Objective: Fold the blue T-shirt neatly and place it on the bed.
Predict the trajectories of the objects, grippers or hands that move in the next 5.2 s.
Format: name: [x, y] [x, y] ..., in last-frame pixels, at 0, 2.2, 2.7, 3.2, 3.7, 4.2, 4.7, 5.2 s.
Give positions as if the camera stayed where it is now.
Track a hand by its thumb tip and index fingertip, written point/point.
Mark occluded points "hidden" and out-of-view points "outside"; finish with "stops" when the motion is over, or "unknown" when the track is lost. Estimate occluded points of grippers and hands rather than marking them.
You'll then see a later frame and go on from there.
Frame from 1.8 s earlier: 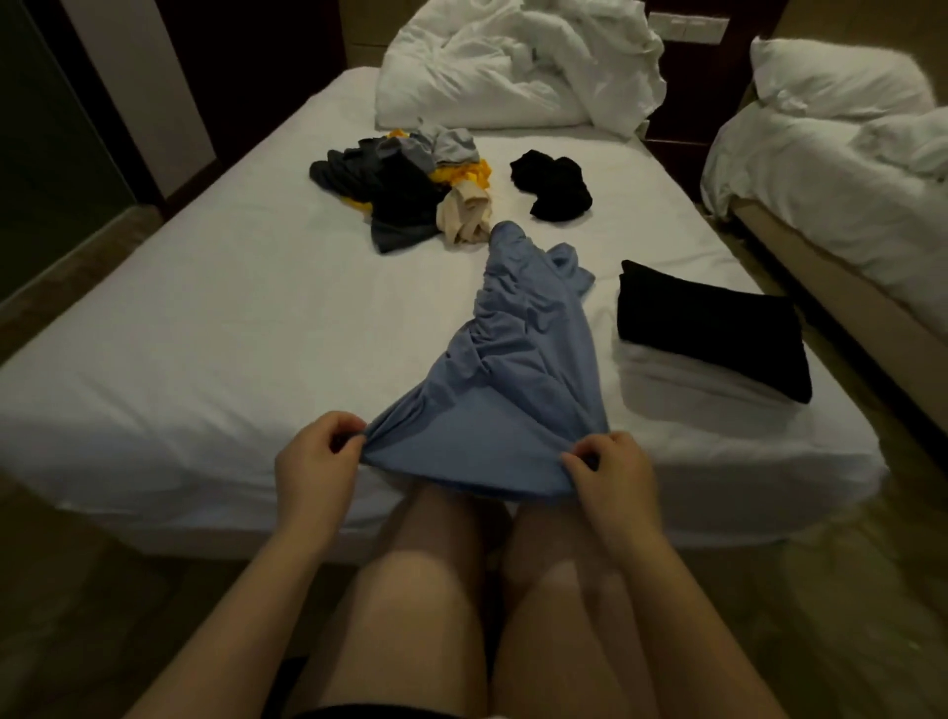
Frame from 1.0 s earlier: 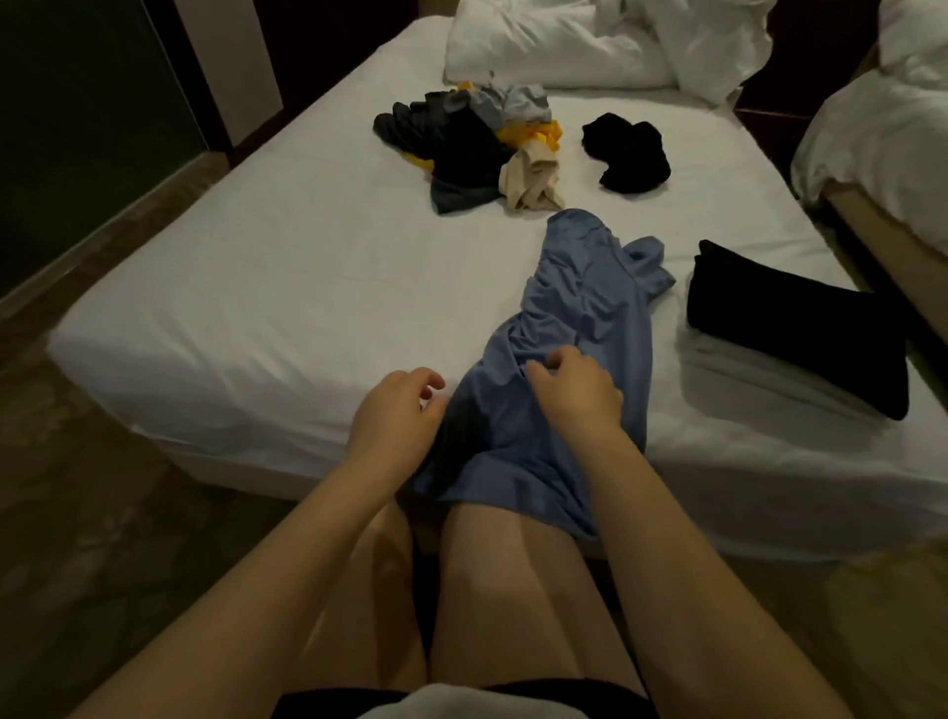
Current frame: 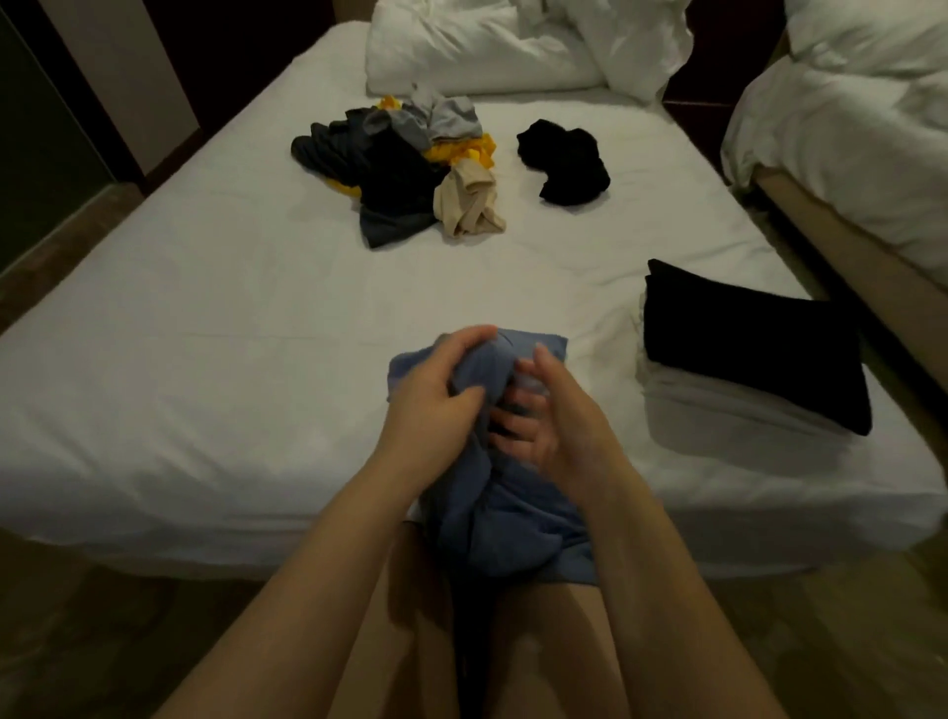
blue T-shirt: [492, 460] [510, 383] [504, 413] [396, 421] [301, 435] [377, 456] [501, 519] [468, 468]
right hand: [526, 351]/[493, 370] outside [945, 8]/[842, 89] outside/[908, 185] [474, 322]/[472, 312] [493, 401]/[474, 340] outside/[899, 92] unknown

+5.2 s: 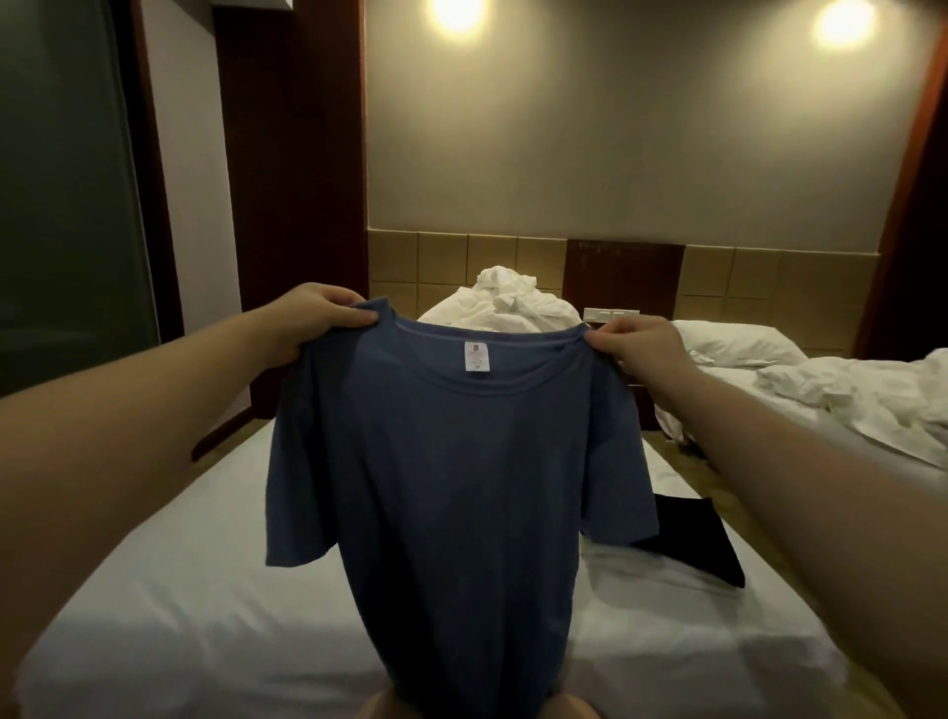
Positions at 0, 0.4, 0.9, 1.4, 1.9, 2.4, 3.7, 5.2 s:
blue T-shirt: [462, 504] [482, 455] [458, 468] [445, 469] [446, 463] [444, 475] [486, 457] [536, 637]
left hand: [383, 318]/[382, 321] [381, 238]/[389, 243] [364, 224]/[372, 230] [358, 235]/[366, 238] [358, 233]/[367, 238] [363, 240]/[368, 251] [396, 229]/[393, 250] [587, 419]/[598, 427]
right hand: [582, 331]/[584, 343] [590, 230]/[588, 246] [612, 293]/[596, 313] [599, 302]/[599, 314] [599, 295]/[590, 310] [573, 308]/[559, 322] [627, 227]/[623, 250] [578, 403]/[551, 431]

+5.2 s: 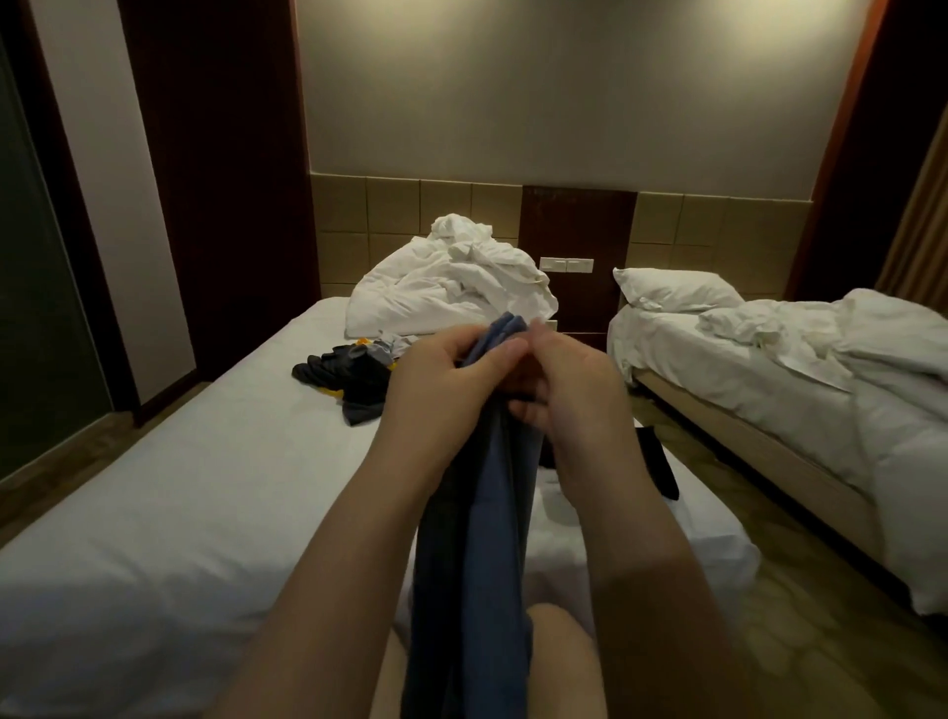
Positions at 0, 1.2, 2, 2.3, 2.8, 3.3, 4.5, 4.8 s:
blue T-shirt: [481, 534] [547, 494] [579, 429] [535, 385] [483, 365] [510, 401] [473, 360] [447, 560]
left hand: [528, 331]/[538, 337] [588, 332]/[579, 293] [532, 368]/[521, 384] [434, 226]/[435, 228] [365, 172]/[367, 168] [397, 258]/[405, 260] [357, 348]/[360, 348] [339, 584]/[346, 583]
right hand: [521, 320]/[494, 346] [612, 266]/[598, 278] [618, 166]/[619, 184] [583, 167]/[607, 176] [523, 113]/[536, 111] [536, 172]/[542, 178] [519, 297]/[542, 311] [518, 551]/[547, 556]

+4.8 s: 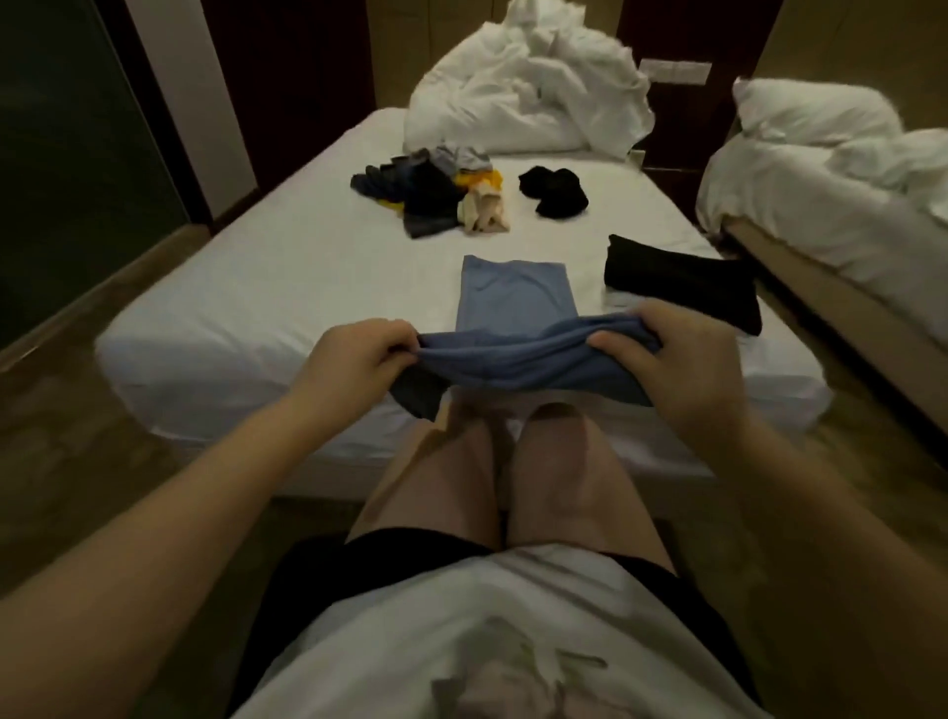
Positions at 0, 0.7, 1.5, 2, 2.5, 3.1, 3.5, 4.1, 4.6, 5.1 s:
blue T-shirt: [518, 334] [519, 358] [522, 402] [522, 400] [520, 420] [536, 411] [526, 381] [553, 293] [519, 315] [521, 296]
left hand: [410, 346]/[417, 348] [403, 434]/[411, 412] [368, 455]/[384, 426] [368, 386]/[381, 378] [353, 413]/[382, 399] [522, 523]/[535, 469] [506, 465]/[505, 458] [492, 274]/[494, 276] [481, 266]/[491, 268] [502, 247]/[510, 263]
right hand: [599, 322]/[623, 342] [586, 405]/[608, 414] [564, 511]/[595, 509] [587, 524]/[624, 524] [554, 561]/[580, 566] [576, 576]/[562, 560] [592, 451]/[585, 450] [610, 219]/[605, 216] [532, 234]/[530, 233] [541, 240]/[543, 241]

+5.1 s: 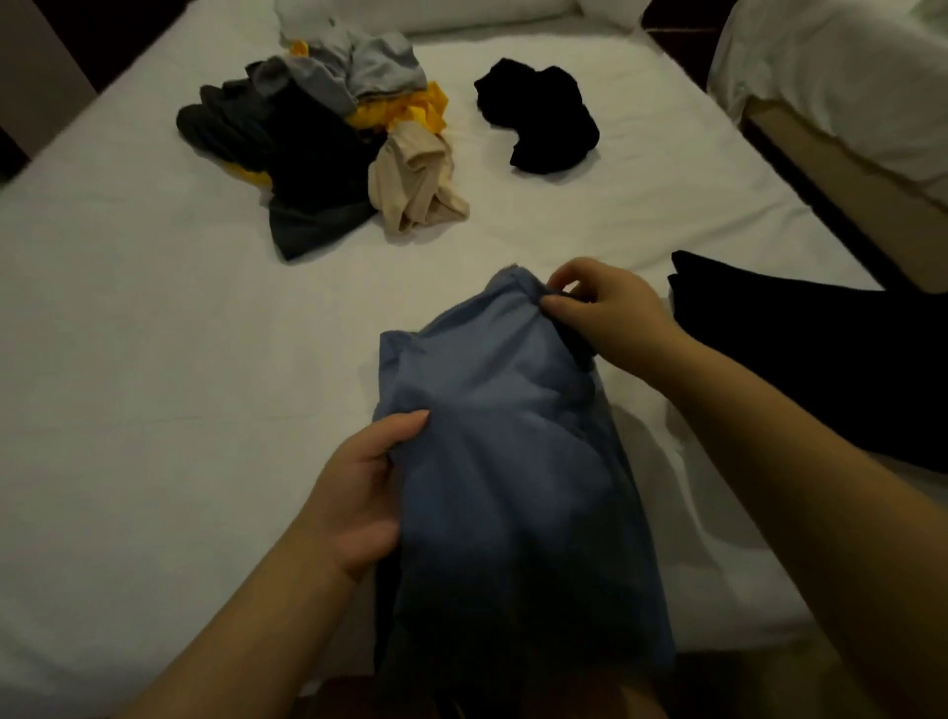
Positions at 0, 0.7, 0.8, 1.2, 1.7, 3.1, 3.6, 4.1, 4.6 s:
blue T-shirt: [511, 474] [512, 488] [510, 482] [511, 484] [507, 506] outside [504, 479] [497, 479] [512, 481]
left hand: [452, 431]/[478, 402] [427, 378]/[432, 364] [415, 377]/[414, 359] [439, 433]/[373, 388] [419, 531]/[369, 498] outside [396, 404]/[390, 382] [385, 402]/[379, 356] [501, 447]/[485, 384]
right hand: [539, 292]/[542, 289] [572, 311]/[595, 293] [578, 309]/[590, 315] [569, 297]/[577, 290] [589, 493]/[632, 434] [765, 710]/[746, 694] [594, 401]/[604, 372] [604, 392]/[650, 351] [542, 392]/[551, 388]

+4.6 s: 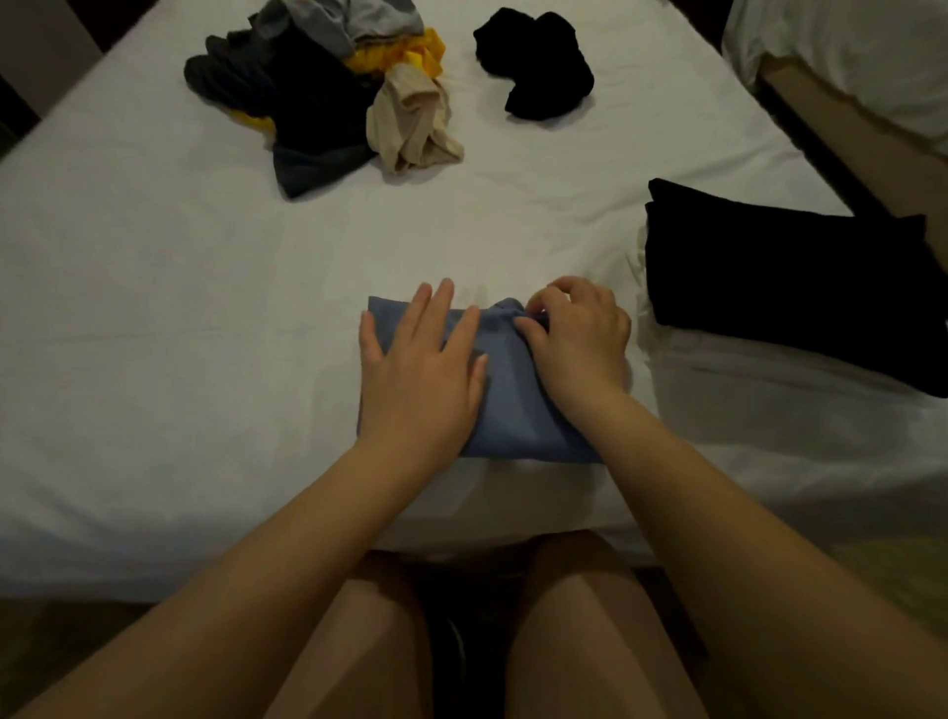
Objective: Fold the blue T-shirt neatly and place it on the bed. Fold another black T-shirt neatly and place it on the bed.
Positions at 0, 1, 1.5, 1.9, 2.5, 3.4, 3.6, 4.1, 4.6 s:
blue T-shirt: [492, 383] [520, 371] [595, 317] [740, 224] [734, 286] [786, 289] [786, 289] [786, 289] hidden
left hand: [479, 346]/[468, 294] [482, 367]/[457, 294] [639, 278]/[628, 150] [792, 159]/[772, 55] [836, 203]/[820, 151] [627, 131]/[612, 53] [553, 81]/[530, 2] [501, 141]/[479, 100] [516, 134]/[499, 96]
right hand: [522, 308]/[532, 308] [598, 372]/[605, 326] [804, 300]/[806, 224] outside [843, 212]/[858, 166] [692, 123]/[729, 63] [597, 99]/[630, 51] [528, 125]/[567, 86] [540, 115]/[546, 117]

